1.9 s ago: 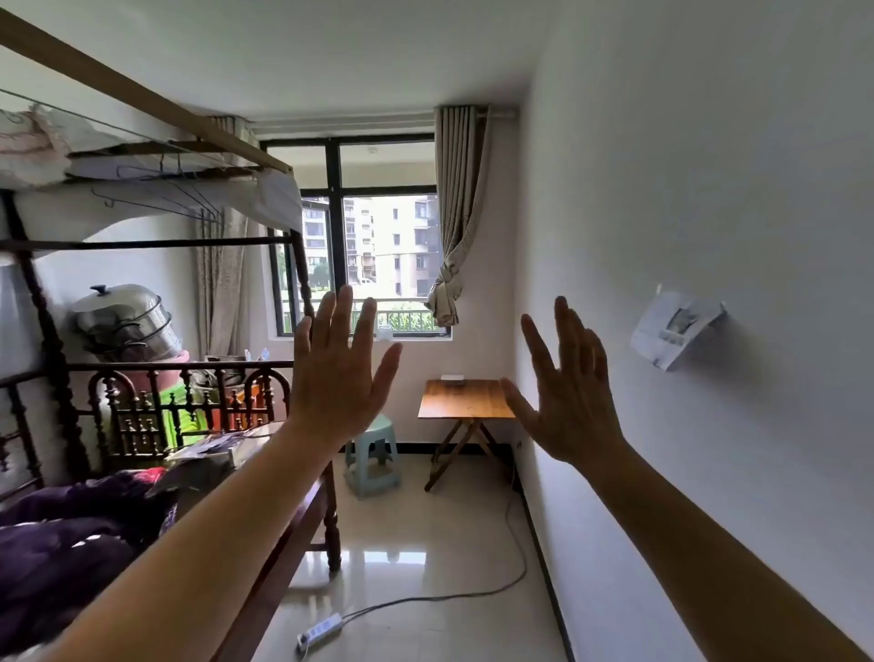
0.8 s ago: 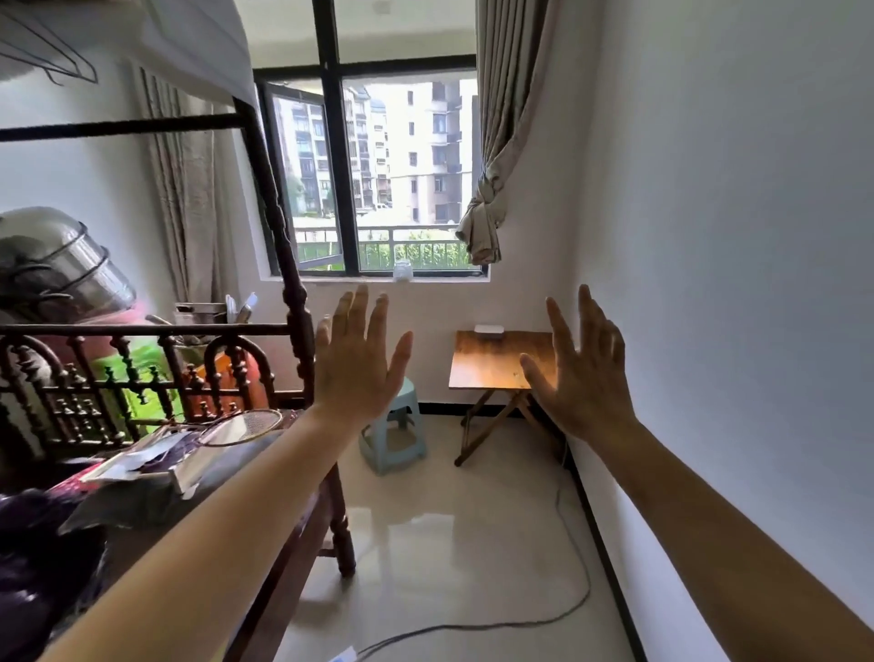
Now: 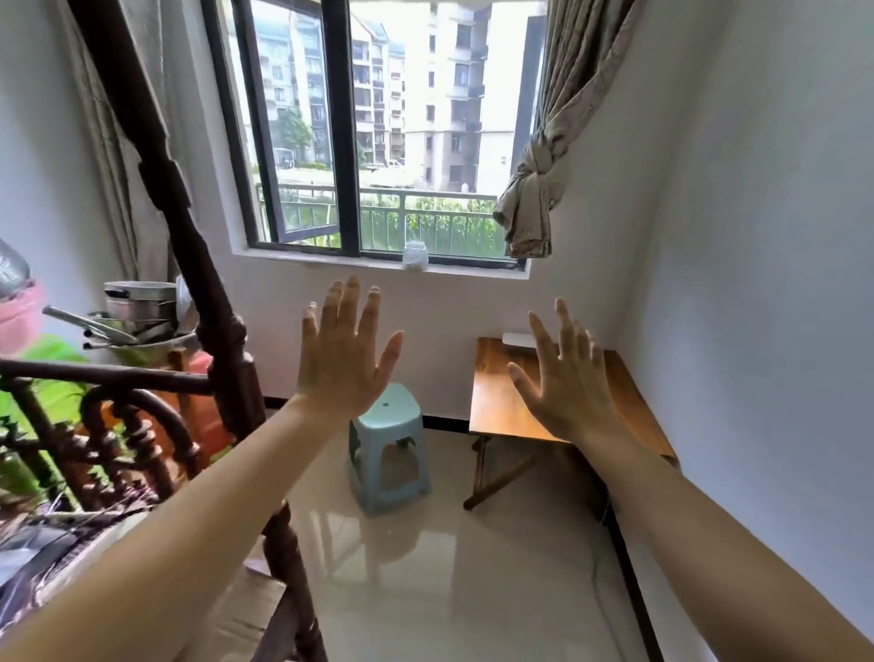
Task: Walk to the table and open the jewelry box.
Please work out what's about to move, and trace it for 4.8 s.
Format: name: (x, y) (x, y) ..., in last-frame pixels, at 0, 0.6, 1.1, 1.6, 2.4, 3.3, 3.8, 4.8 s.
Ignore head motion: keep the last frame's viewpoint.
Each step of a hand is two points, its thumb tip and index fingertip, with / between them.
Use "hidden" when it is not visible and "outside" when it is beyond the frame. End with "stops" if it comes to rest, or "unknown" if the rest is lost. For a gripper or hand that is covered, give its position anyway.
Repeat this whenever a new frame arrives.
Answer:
left hand: (398, 332)/(369, 295) (440, 278)/(427, 264) (447, 256)/(440, 245) (490, 270)/(490, 264) (517, 300)/(517, 300) (525, 340)/(527, 334) (515, 348)/(523, 345) (501, 346)/(514, 346)
right hand: (511, 367)/(533, 314) (505, 304)/(520, 288) (491, 275)/(504, 261) (527, 286)/(547, 280) (549, 310)/(567, 309) (546, 363)/(558, 363) (516, 362)/(531, 363) (503, 364)/(521, 364)

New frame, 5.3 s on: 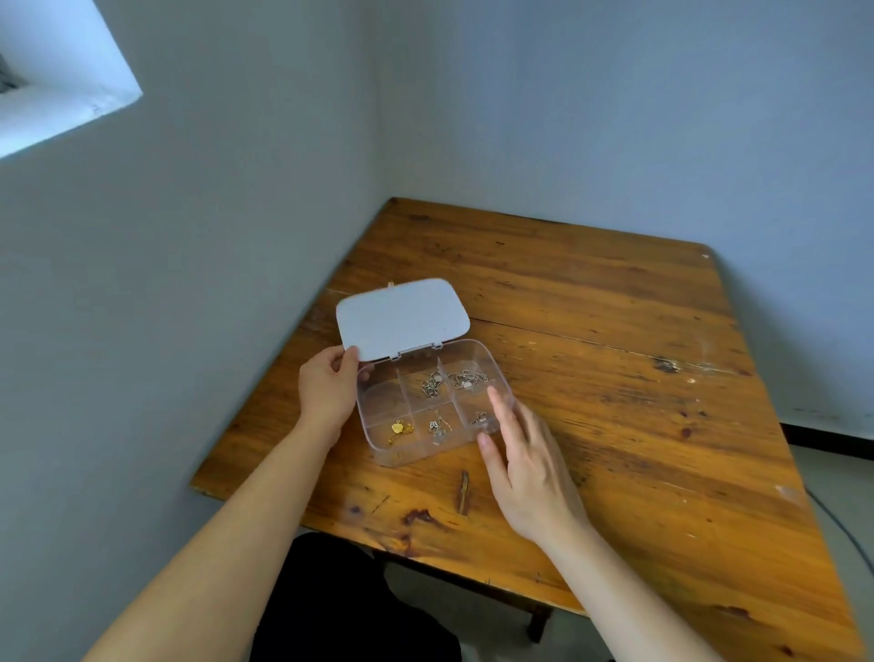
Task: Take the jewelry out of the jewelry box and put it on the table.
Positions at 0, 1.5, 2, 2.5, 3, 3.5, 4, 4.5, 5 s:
silver necklace with round pendant: (433, 385) (438, 377) (436, 376) (488, 300) (544, 380) (589, 445) stops
chunky silver chain necklace: (467, 379) hidden hidden (582, 298) (675, 411) (637, 455) stops
left hand: (351, 347)/(358, 344) (418, 378)/(420, 375) (416, 378)/(420, 375) (460, 272)/(471, 273) (604, 407)/(605, 409) (550, 394)/(557, 389) (448, 426)/(455, 401) (442, 441)/(449, 446) (446, 442)/(454, 439)
right hand: (484, 435)/(496, 383) (485, 359)/(471, 360) (462, 372)/(466, 372) (590, 281)/(590, 280) (680, 394)/(676, 392) (649, 419)/(631, 413) (513, 421)/(474, 395) (503, 422)/(482, 425) (505, 417)/(495, 431)

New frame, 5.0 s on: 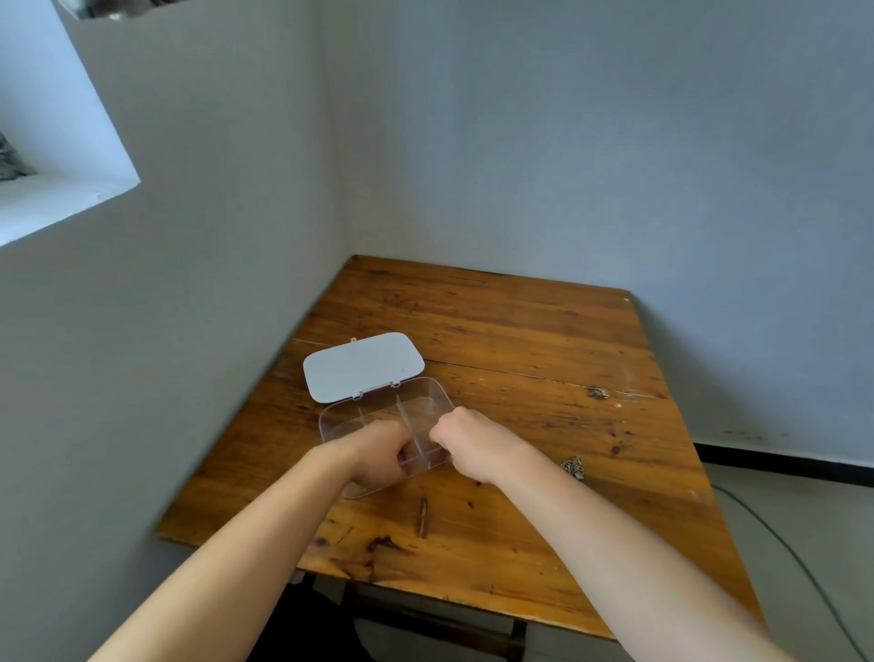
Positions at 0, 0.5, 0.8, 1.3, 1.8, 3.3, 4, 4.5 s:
thin rose-gold necklace: hidden hidden (447, 426) (583, 460) (602, 530) stops
gold necklace with red pendant: (363, 462) (363, 462) (363, 462) (363, 462) (363, 462) (363, 464) (473, 396) (536, 424)
left hand: (405, 471)/(413, 467) (394, 467)/(393, 455) (390, 456)/(388, 444) (510, 470)/(515, 461) (493, 468)/(499, 464) (371, 488)/(374, 478) (481, 403)/(485, 386) (532, 415)/(530, 402)
right hand: (458, 445)/(450, 458) (442, 451)/(428, 445) (447, 410)/(445, 402) (577, 438)/(578, 423) (573, 470)/(559, 458) (460, 462)/(433, 434) (594, 442)/(597, 420) (612, 470)/(602, 446)

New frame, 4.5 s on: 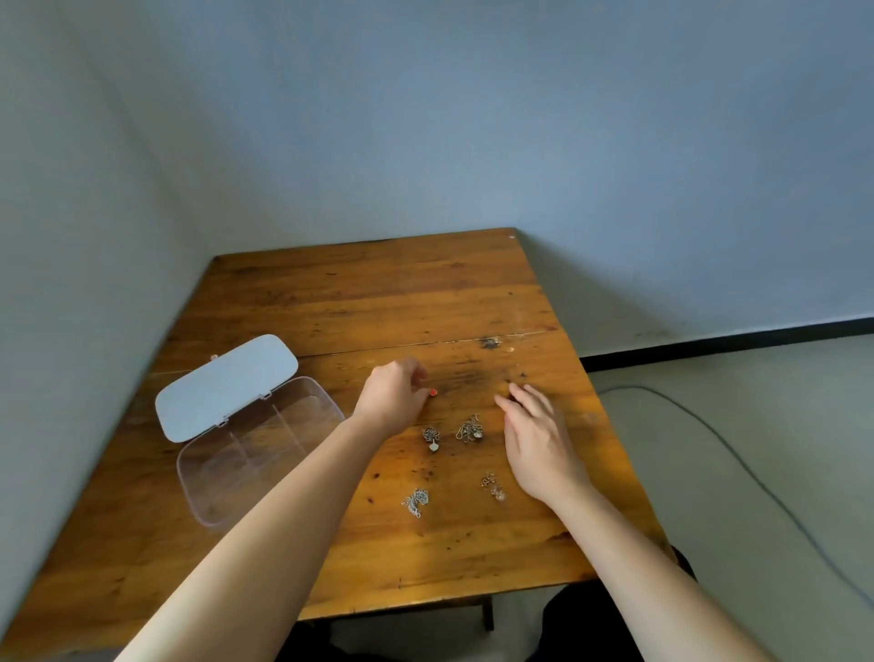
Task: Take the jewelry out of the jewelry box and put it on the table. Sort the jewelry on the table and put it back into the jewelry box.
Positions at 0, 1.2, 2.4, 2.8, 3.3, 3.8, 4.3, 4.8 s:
fine silver necklace with small charm: (417, 502) (419, 509) (294, 483) (176, 438) (201, 452) (217, 465) stops
thin rose-gold necklace: (492, 486) hidden (436, 468) (321, 396) (260, 410) (263, 439) stops
left hand: (424, 386)/(421, 373) (419, 497)/(420, 488) (261, 457)/(310, 451) (160, 412)/(190, 412) (168, 406)/(195, 427) (174, 417)/(197, 433) (324, 415)/(329, 401) (435, 441)/(427, 412)
right hand: (511, 418)/(501, 396) (485, 484)/(491, 479) (443, 423)/(419, 430) (316, 354)/(295, 356) (228, 384)/(233, 389) (253, 386)/(257, 383) (448, 387)/(435, 380) (471, 439)/(476, 412)

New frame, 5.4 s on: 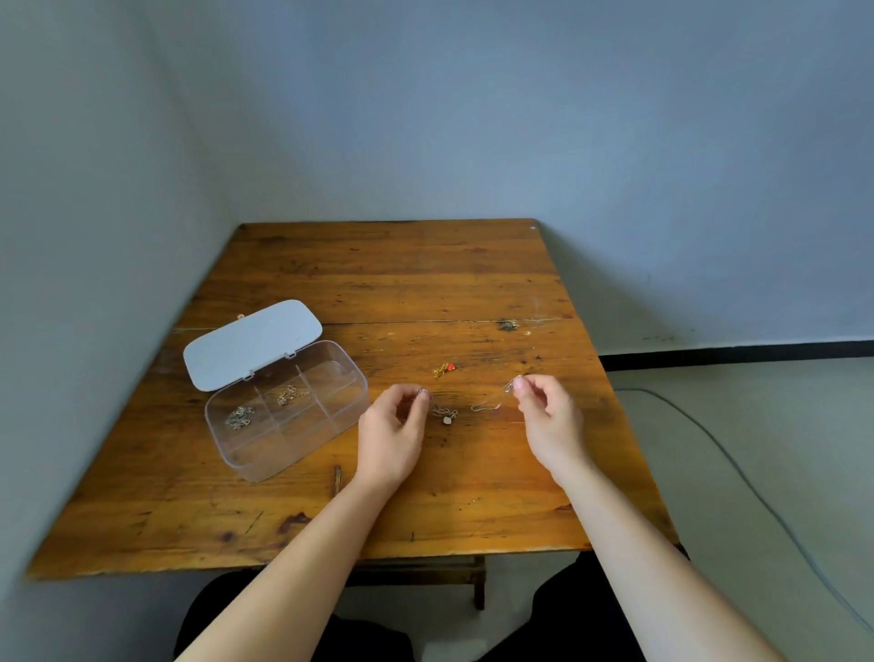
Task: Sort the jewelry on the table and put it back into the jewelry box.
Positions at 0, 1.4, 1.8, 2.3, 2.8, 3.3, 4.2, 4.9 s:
silver necklace with round pendant: (444, 414) (256, 461) stops
chunky silver chain necklace: (503, 393) (312, 353) (298, 402) (298, 422) stops
gold necklace with red pendant: (445, 369) (445, 369) (445, 369) (445, 369) (445, 369) (441, 374) (500, 320) (478, 279)
left hand: (424, 393)/(427, 395) (219, 401)/(228, 398) (230, 418)/(235, 402) (245, 421)/(247, 413) (396, 427)/(395, 412) (406, 436)/(404, 421) (425, 357)/(416, 331) (429, 356)/(419, 333)
right hand: (519, 380)/(516, 381) (320, 321)/(319, 325) (296, 396)/(290, 396) (344, 370)/(333, 367) (462, 386)/(467, 363) (447, 373)/(450, 368) (521, 252)/(513, 243) (483, 283)/(479, 276)

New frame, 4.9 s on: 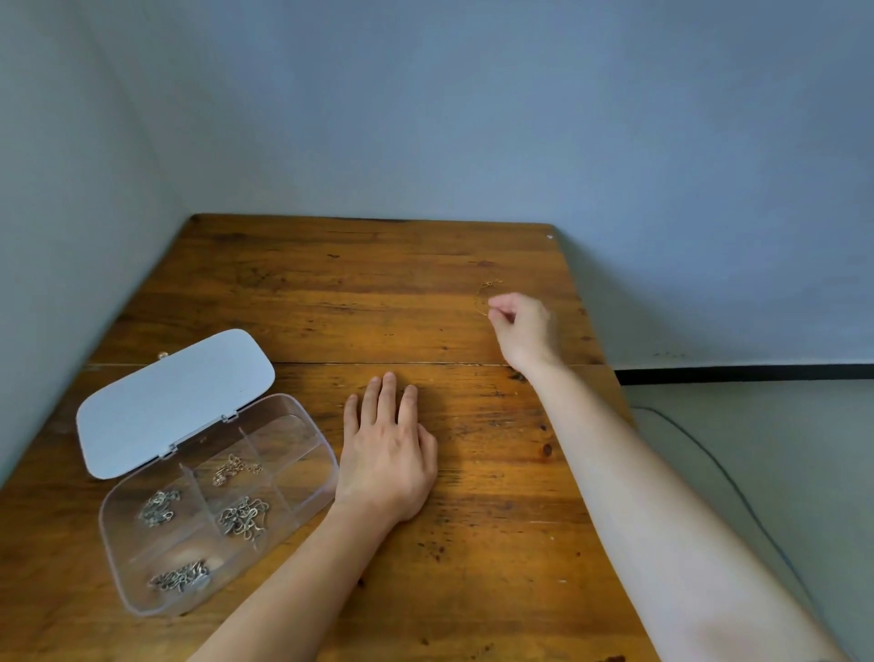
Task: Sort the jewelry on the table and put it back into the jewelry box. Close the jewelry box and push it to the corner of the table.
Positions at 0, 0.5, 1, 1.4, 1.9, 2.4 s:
clear jewelry box with white lid: (212, 485) (212, 485) (212, 485) (221, 483) (189, 513) (214, 519)
gold necklace with red pendant: (488, 308) (494, 338) stops
left hand: (423, 421)/(410, 381) (417, 420)/(406, 381) (174, 424)/(133, 385) (96, 418)/(74, 427) (1, 463)/(36, 458) (109, 630)/(135, 556)
right hand: (494, 314)/(488, 304) (502, 344)/(492, 324) (367, 409)/(379, 373) (254, 560)/(293, 471) (250, 561)/(334, 412) (261, 559)/(333, 424)

